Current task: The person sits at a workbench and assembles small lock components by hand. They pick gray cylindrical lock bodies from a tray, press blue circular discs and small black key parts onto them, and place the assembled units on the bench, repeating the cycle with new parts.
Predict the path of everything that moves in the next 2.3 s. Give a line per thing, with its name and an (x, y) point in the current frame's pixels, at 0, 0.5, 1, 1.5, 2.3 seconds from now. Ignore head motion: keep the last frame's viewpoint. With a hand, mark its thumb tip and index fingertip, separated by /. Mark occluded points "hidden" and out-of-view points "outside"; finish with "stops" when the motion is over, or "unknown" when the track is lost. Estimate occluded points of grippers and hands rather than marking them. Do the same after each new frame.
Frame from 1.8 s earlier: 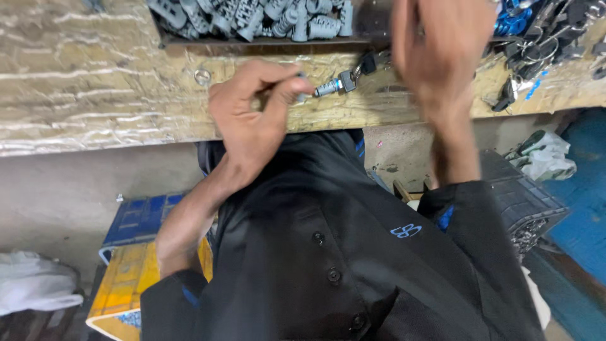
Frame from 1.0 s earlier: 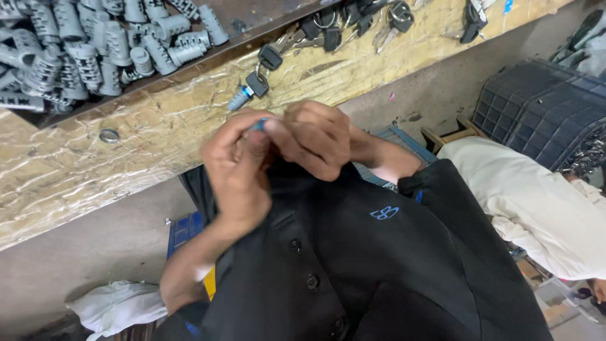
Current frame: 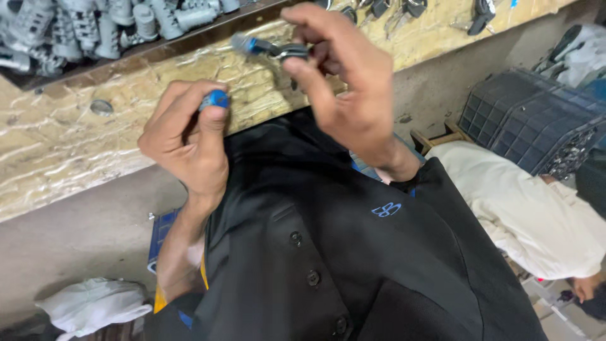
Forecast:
black key pair with blue-capped lock cylinder: (275, 50) (294, 53) (296, 71) (314, 89) (257, 69)
gray lock cylinder: (207, 102) (242, 91) (249, 94) (261, 107) (260, 84)
blue disc cap: (219, 99) (255, 86) (258, 89) (269, 105) (269, 81)
left hand: (225, 98)/(222, 89) (259, 92)/(257, 75) (262, 96)/(258, 82) (278, 113)/(272, 97) (261, 84)/(265, 75)
right hand: (291, 62)/(297, 31) (299, 71)/(319, 59) (297, 77)/(312, 81) (311, 104)/(329, 106) (275, 85)/(283, 66)

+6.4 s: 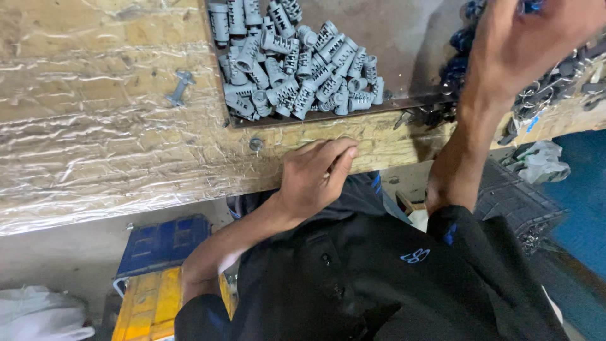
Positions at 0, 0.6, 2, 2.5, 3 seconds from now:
left hand: (351, 153)/(352, 144) (349, 149)/(355, 131) (322, 133)/(321, 135) (310, 120)/(309, 117) (317, 126)/(321, 127)

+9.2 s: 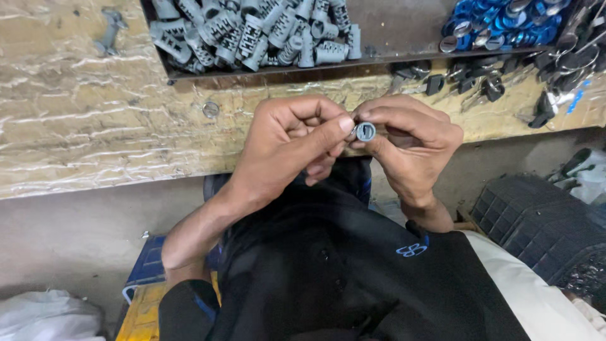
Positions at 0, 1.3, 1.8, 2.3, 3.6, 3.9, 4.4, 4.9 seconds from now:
gray lock cylinder: (365, 132) (314, 129) (328, 131) (315, 125) (283, 140) (281, 139) (282, 156) (294, 169)
blue disc cap: hidden hidden hidden outside (286, 139) (286, 139) (284, 158) hidden
pair of black-headed keys: hidden hidden hidden hidden (434, 94) (379, 159) (318, 166) (328, 149)
left hand: (345, 123)/(353, 137) (321, 130)/(318, 121) (331, 133)/(325, 130) (318, 123)/(314, 116) (293, 141)/(292, 131) (292, 137)/(288, 126) (291, 155)/(291, 151) (299, 157)/(306, 145)
right hand: (357, 134)/(370, 114) (396, 97)/(405, 78) outside outside (393, 116)/(411, 91) (370, 151)/(369, 139) (324, 169)/(336, 161) (297, 168)/(311, 165)

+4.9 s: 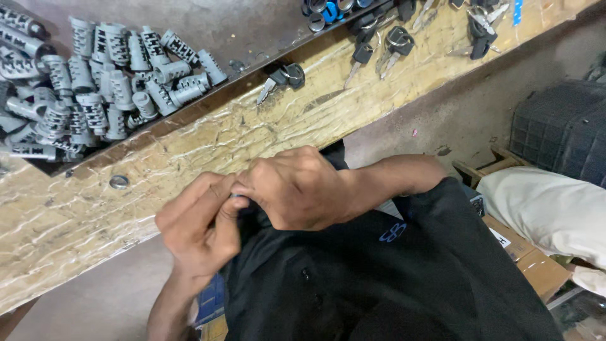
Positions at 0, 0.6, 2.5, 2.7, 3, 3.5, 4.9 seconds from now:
gray lock cylinder: (233, 197) hidden (221, 141) (225, 141) (223, 140) (210, 144) (210, 144)
pair of black-headed keys: (244, 169) (246, 144) (245, 129) (248, 128) (243, 129) (220, 138) (220, 138)
pair of black-headed keys: (283, 79) (278, 80) hidden hidden hidden (325, 50) (325, 50)
left hand: (240, 182)/(240, 168) (244, 156)/(247, 138) (229, 143)/(229, 136) (234, 139)/(230, 141) (226, 135)/(226, 132) (251, 151)/(256, 149) (215, 149)/(209, 152)
right hand: (239, 194)/(251, 186) (291, 109)/(277, 95) (240, 76)/(233, 60) outside outside (269, 150)/(268, 147) (217, 113)/(218, 107)

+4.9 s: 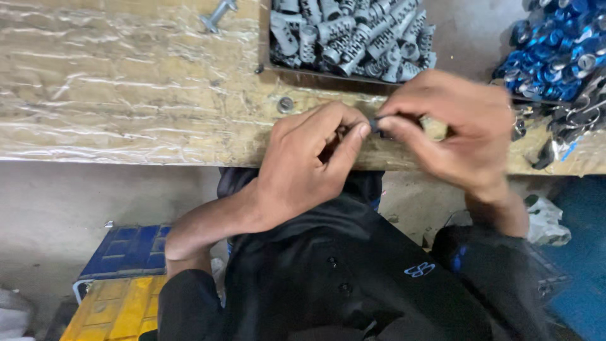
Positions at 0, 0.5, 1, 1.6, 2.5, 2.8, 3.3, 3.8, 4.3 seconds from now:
gray lock cylinder: hidden hidden hidden hidden hidden hidden (400, 150) (373, 144) (364, 151)
left hand: (363, 131)/(357, 130) (362, 121)/(357, 117) (350, 123)/(353, 124) (376, 153)/(383, 154) (358, 125)/(359, 126) (367, 129)/(367, 129) (378, 140)/(383, 151) (365, 141)/(357, 141) (366, 144)/(364, 135)

